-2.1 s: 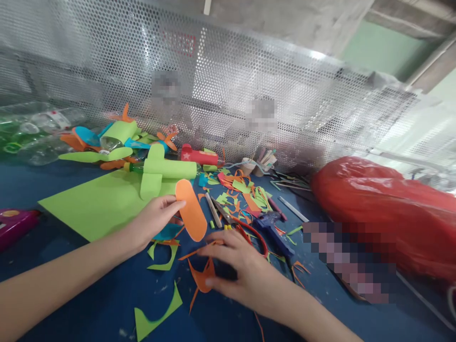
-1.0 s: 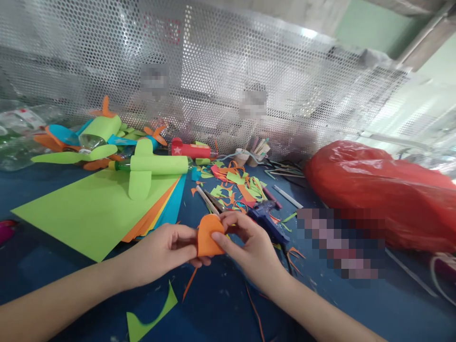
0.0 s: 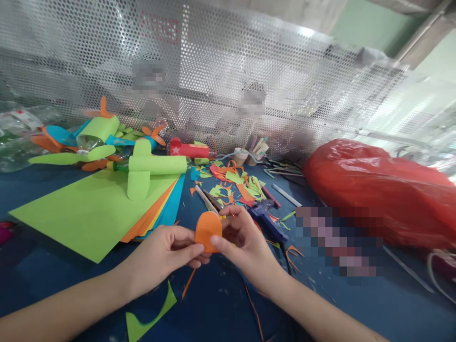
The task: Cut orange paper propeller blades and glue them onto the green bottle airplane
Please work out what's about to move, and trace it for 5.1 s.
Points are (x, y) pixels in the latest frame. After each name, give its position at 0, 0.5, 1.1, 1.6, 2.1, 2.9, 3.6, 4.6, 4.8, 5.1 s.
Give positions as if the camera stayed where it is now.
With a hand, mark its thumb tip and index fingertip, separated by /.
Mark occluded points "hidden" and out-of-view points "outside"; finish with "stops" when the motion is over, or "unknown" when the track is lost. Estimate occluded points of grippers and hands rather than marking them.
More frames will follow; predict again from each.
orange oval paper blade: (209, 232) (208, 224) (205, 223) (202, 221) (205, 222) (193, 241) (191, 244) (191, 244) (195, 241) (195, 241)
left hand: (207, 246)/(211, 251) (207, 240)/(214, 240) (206, 242)/(211, 236) (200, 234)/(199, 219) (196, 236)/(198, 222) (189, 239)/(201, 218) (193, 243)/(197, 229) (187, 244)/(202, 227) (189, 243)/(202, 228) (194, 250)/(196, 245)
right hand: (209, 239)/(219, 220) (205, 242)/(209, 234) (203, 242)/(205, 238) (209, 234)/(208, 240) (207, 238)/(209, 242) (208, 255)/(202, 234) (204, 254)/(201, 241) (207, 256)/(205, 250) (207, 256)/(201, 231) (209, 253)/(206, 250)

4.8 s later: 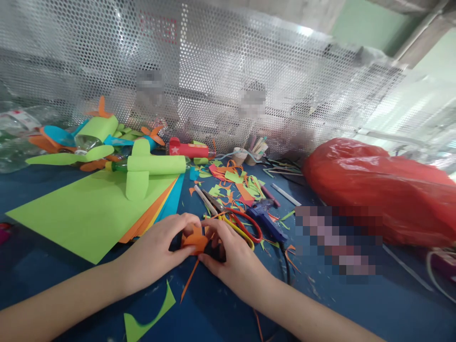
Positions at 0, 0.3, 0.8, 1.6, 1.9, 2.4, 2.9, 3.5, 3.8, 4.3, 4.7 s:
orange oval paper blade: (194, 241) (194, 241) (193, 240) (193, 242) (193, 243) (194, 247) (194, 255) (195, 247) (195, 239) (196, 239) (194, 224)
yellow-handled scissors: (231, 226) (231, 226) (231, 226) (231, 226) (231, 226) (231, 226) (231, 226) (231, 226) (231, 226) (224, 225) (222, 214)
red-handled scissors: (240, 223) (240, 223) (240, 223) (240, 223) (240, 223) (240, 223) (240, 223) (240, 223) (240, 223) (231, 211) (232, 203)
left hand: (188, 243)/(201, 228) (193, 250)/(195, 245) (189, 247)/(195, 236) (185, 251)/(184, 255) (179, 253)/(181, 257) (182, 253)/(182, 262) (185, 255)/(178, 267) (186, 254)/(188, 258) (189, 248)/(186, 256) (191, 246)/(192, 255) (188, 229)/(188, 233)
right hand: (206, 256)/(200, 231) (208, 252)/(205, 250) (207, 253)/(207, 254) (205, 251)/(198, 253) (207, 252)/(196, 254) (210, 254)/(195, 254) (209, 256)/(194, 256) (211, 251)/(198, 250) (225, 229)/(226, 214) (234, 219)/(228, 215) (232, 210)/(225, 202)

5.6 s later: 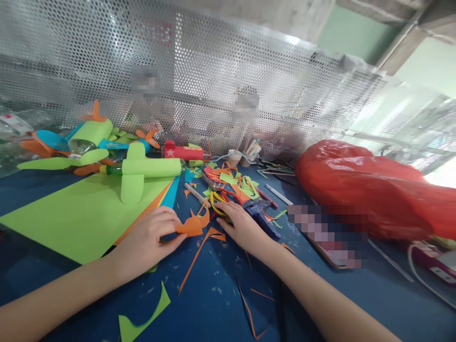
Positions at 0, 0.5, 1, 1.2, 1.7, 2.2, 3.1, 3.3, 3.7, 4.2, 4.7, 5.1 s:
orange oval paper blade: (190, 227) (189, 231) (193, 234) (193, 232) (197, 226) (194, 228) (195, 229) (196, 228) (199, 219) stops
large orange paper sheet: hidden hidden hidden hidden hidden hidden hidden hidden hidden (165, 197) (165, 197) (154, 221)
large green paper sheet: (82, 216) (82, 216) (82, 216) (82, 216) (82, 216) (86, 215) (76, 201) (77, 200) (79, 197) (105, 223) (96, 221) (93, 219)
large orange paper sheet: (142, 218) (142, 218) (142, 218) (142, 218) (142, 218) (142, 218) (142, 218) (142, 218) (132, 224) (56, 192) stops
left hand: (186, 232)/(183, 237) (186, 240)/(184, 244) (188, 243)/(188, 242) (187, 244)/(189, 242) (135, 217)/(140, 207) (109, 217)/(141, 203) (118, 225)/(122, 229) unknown
right hand: (220, 215)/(213, 204) (201, 249)/(192, 237) (194, 245)/(194, 242) (194, 245)/(194, 240) (200, 236)/(205, 217) (205, 229)/(206, 221) (207, 228)/(204, 227) (206, 227)/(203, 228) (186, 247)/(174, 219) (160, 224)/(152, 219) (170, 226)/(165, 229) (161, 239)/(157, 229)

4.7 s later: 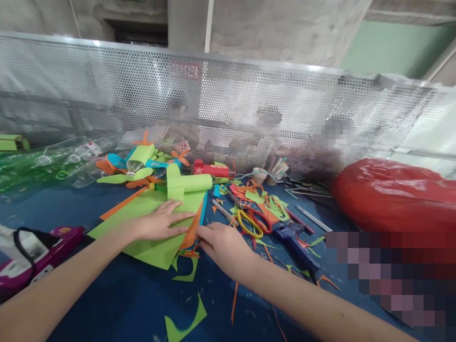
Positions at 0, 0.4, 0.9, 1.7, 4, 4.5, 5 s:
orange oval paper blade: (236, 237) (236, 237) (236, 237) (236, 237) (223, 183) (216, 184) (185, 204)
large orange paper sheet: (192, 234) (189, 235) (190, 231) (188, 229) (217, 281) (226, 275) (223, 259)
left hand: (189, 229)/(193, 214) (186, 229)/(191, 213) (186, 219)/(191, 211) (188, 209)/(193, 210) (227, 182)/(226, 176) (218, 178)/(217, 171) (191, 194)/(197, 185)
right hand: (203, 241)/(198, 243) (195, 252)/(192, 242) (187, 252)/(187, 241) (189, 238)/(182, 239) outside outside/(273, 319) (283, 284)/(265, 281)

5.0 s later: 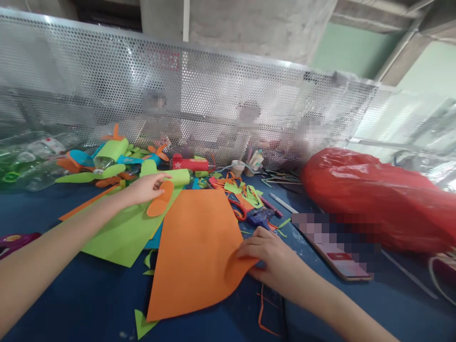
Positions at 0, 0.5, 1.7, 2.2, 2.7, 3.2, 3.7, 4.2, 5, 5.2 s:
large orange paper sheet: (197, 247) (209, 234) (208, 231) stops
left hand: (166, 188)/(173, 178) (189, 317)/(199, 272) (180, 259)/(186, 254) (181, 256)/(183, 261) (176, 258)/(189, 264) (180, 266)/(203, 273) (195, 284)/(213, 273) (197, 287)/(214, 277) (179, 268)/(171, 286) (172, 268)/(157, 288)
right hand: (251, 263)/(235, 263) (241, 286)/(243, 275) (237, 262)/(237, 258) (235, 260)/(237, 258) (236, 260)/(236, 254) (235, 259)/(236, 254) (235, 258)/(237, 252) (224, 284)/(214, 274) (244, 270)/(237, 281) (248, 269)/(244, 283)

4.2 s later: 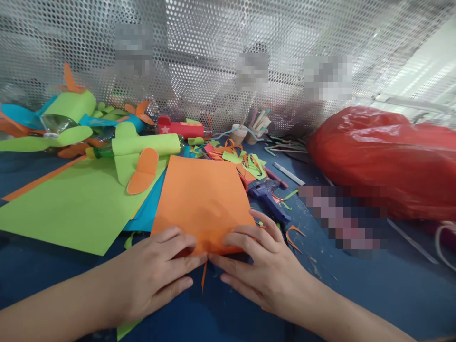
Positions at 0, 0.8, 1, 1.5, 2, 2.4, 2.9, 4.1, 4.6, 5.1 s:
large orange paper sheet: (204, 208) (204, 207) (204, 208) (204, 207) (205, 208) (204, 209) (240, 177) (128, 134) (136, 171) (139, 172)
left hand: (190, 275)/(211, 261) (167, 255)/(159, 274) (158, 254)/(141, 278) unknown
right hand: (224, 270)/(210, 259) (248, 253)/(239, 265) (253, 252)/(247, 266) (265, 252)/(262, 268) (247, 251)/(236, 232) (243, 243)/(242, 242) (319, 216)/(317, 213) (227, 188)/(231, 183) (223, 185)/(221, 183) (222, 184)/(225, 176)

